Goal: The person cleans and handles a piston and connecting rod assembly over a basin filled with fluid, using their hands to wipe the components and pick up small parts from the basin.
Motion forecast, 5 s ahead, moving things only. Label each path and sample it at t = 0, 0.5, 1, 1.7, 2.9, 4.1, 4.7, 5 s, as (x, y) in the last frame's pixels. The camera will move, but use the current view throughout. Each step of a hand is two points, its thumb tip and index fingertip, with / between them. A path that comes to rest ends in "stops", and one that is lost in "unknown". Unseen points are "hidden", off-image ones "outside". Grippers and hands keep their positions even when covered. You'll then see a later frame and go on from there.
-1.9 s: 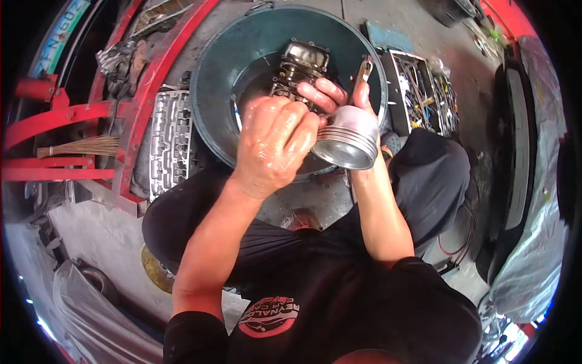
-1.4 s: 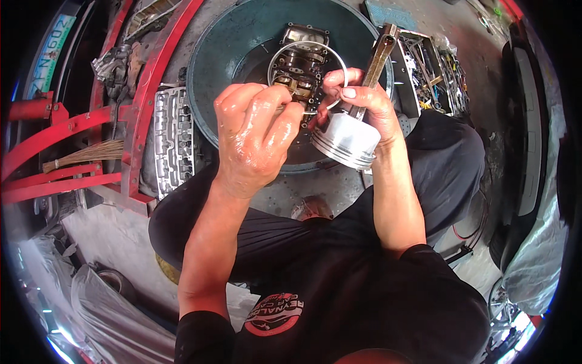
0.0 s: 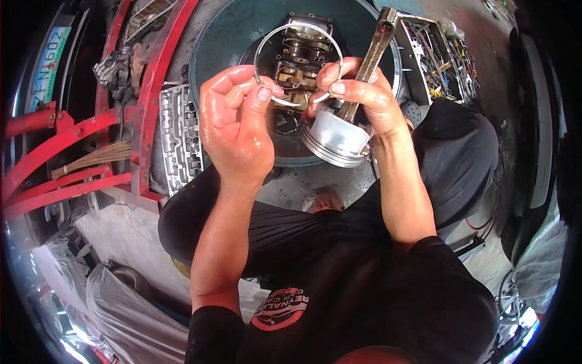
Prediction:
silver piston with connecting rod: (338, 135) (352, 132) (354, 70) (354, 57) (329, 19) (323, 25) (319, 39) (328, 38)
thin metal piston ring: (298, 66) (309, 59) hidden hidden hidden hidden hidden hidden
left hand: (265, 87)/(247, 71) (270, 80)/(254, 63) (236, 55)/(231, 49) (278, 78)/(277, 72) (343, 57)/(294, 40) (197, 27)/(198, 26) (254, 16)/(248, 14) (262, 13)/(255, 14)
right hand: (337, 89)/(325, 81) (348, 84)/(336, 76) (339, 81)/(338, 70) (350, 50)/(336, 55) (331, 56)/(347, 5) outside/(326, 11) (333, 11)/(320, 24) (352, 21)/(332, 20)

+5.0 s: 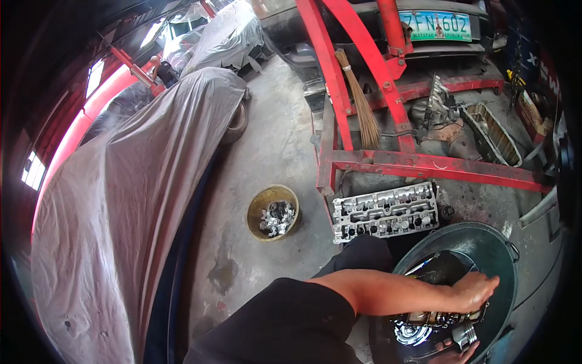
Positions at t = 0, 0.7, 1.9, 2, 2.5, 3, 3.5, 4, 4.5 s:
silver piston with connecting rod: (464, 337) (456, 349) (471, 339) (466, 338) (470, 338) (467, 356) (460, 350) outside (459, 359)
thin metal piston ring: hidden (482, 288) hidden hidden hidden hidden (478, 313) (479, 321) (472, 336)
left hand: (487, 293)/(487, 288) (488, 270)/(487, 268) (494, 272)/(493, 271) (490, 276)/(488, 276) (469, 330)/(469, 326) (464, 341)/(470, 338) (478, 302)/(480, 299) (478, 307)/(484, 301) (471, 320)/(479, 317)
right hand: (472, 351)/(476, 335) (472, 352)/(462, 345) (473, 342)/(474, 337) (469, 338)/(468, 334) (469, 340)/(470, 335) (468, 359)/(471, 347) (459, 353)/(472, 347) outside/(473, 362) outside/(471, 357)

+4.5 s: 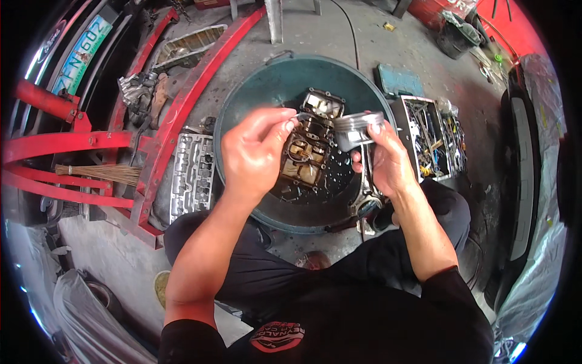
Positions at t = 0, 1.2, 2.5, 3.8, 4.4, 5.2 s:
silver piston with connecting rod: (360, 135) (354, 125) (338, 120) (334, 123) (349, 123) (325, 155)
thin metal piston ring: (315, 121) (325, 110) (333, 109) (333, 109) (347, 107) hidden
left hand: (289, 123)/(288, 111) (309, 151)/(321, 142) (324, 126)/(308, 108) (301, 101)/(309, 100) (314, 100)/(322, 103) (313, 134)/(314, 127)
right hand: (369, 127)/(366, 118) (352, 129)/(359, 106) (338, 120)/(342, 98) (353, 127)/(327, 108) (378, 110)/(335, 104) (316, 180)/(327, 107)

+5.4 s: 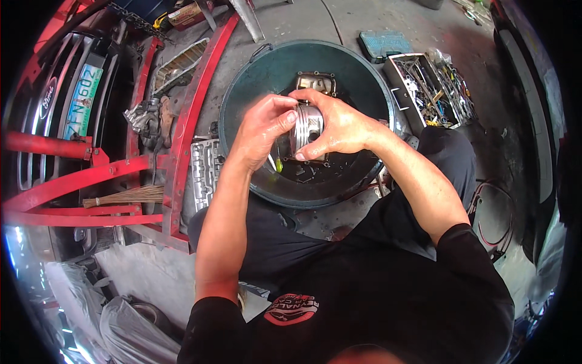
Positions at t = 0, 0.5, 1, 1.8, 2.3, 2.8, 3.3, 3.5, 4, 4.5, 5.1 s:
silver piston with connecting rod: (307, 127) (306, 102) (304, 101) (301, 109) (308, 115) (316, 102) (326, 88) (333, 90) (365, 104) (366, 94) (373, 97)
thin metal piston ring: hidden hidden hidden hidden hidden hidden (303, 132) (303, 132) (303, 132) (299, 127) (295, 108)
left hand: (290, 112)/(295, 101) (289, 115)/(287, 111) (293, 118)/(289, 117) (294, 111)/(289, 113) (312, 135)/(303, 93) (315, 116)/(299, 84) (325, 95)/(307, 74) (340, 97)/(326, 74) (303, 149)/(302, 144) (291, 134)/(284, 129) (299, 123)/(298, 125)
right hand: (303, 155)/(296, 96) (296, 125)/(310, 80) (294, 123)/(310, 80) (300, 136)/(311, 76) (305, 153)/(308, 83) (310, 143)/(316, 79) (310, 123)/(322, 62) (320, 120)/(338, 57) (388, 78)/(358, 87) (394, 67)/(357, 77) (399, 73)/(373, 78)

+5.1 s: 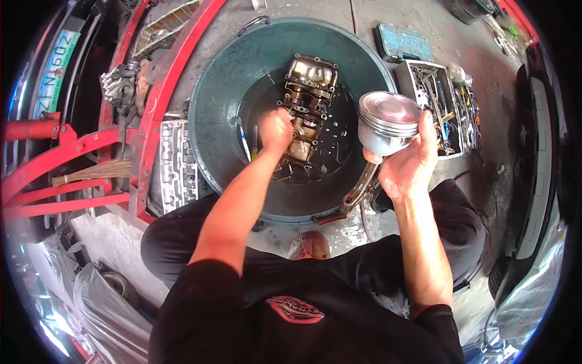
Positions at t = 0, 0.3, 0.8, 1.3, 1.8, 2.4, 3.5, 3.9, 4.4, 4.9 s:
silver piston with connecting rod: (387, 127) (357, 152) (338, 175) (321, 177) (330, 173) (322, 190) (317, 211) (324, 209) (320, 207) (318, 206)
thin metal piston ring: (284, 105) (282, 92) (286, 131) (279, 139) (280, 139) (272, 151) (276, 151) (281, 155) (272, 162) (270, 169)
left hand: (287, 114)/(286, 115) (260, 89)/(257, 93) (258, 113)/(260, 105) (268, 102)/(261, 129) (241, 154)/(261, 125) (248, 133)/(259, 113) (248, 122)/(260, 120) (247, 126)/(260, 124) (251, 133)/(262, 135) (256, 123)/(266, 141)
right hand: (433, 110)/(394, 101) (405, 136)/(355, 117) (376, 191)/(334, 120) (329, 204)/(318, 127) (357, 190)/(328, 123) (340, 216)/(316, 137) (328, 250)/(315, 150) (326, 250)/(320, 155) (336, 241)/(317, 150) (337, 236)/(314, 153)

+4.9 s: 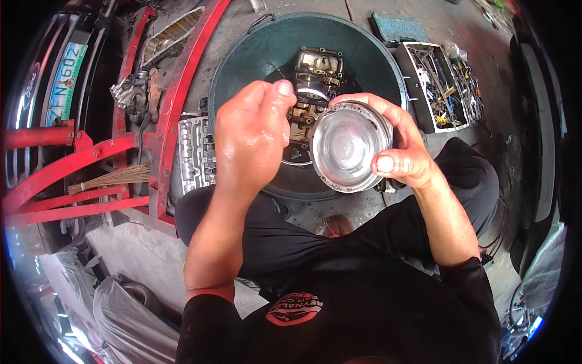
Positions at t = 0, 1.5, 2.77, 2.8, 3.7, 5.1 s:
silver piston with connecting rod: (350, 147) (364, 140) (357, 136) (359, 136) (363, 161) (358, 178)
thin metal piston ring: (300, 127) (319, 90) (296, 87) (292, 91) hidden (335, 123)
left hand: (286, 84)/(294, 104) (308, 144)/(334, 121) (300, 127)/(312, 105) (295, 120)/(305, 98) (286, 90)/(290, 90) (321, 95)/(323, 108)
right hand: (373, 166)/(338, 107) (394, 152)/(348, 85) (384, 129)/(347, 89) (381, 120)/(347, 90) (355, 145)/(343, 141) (358, 141)/(335, 151)

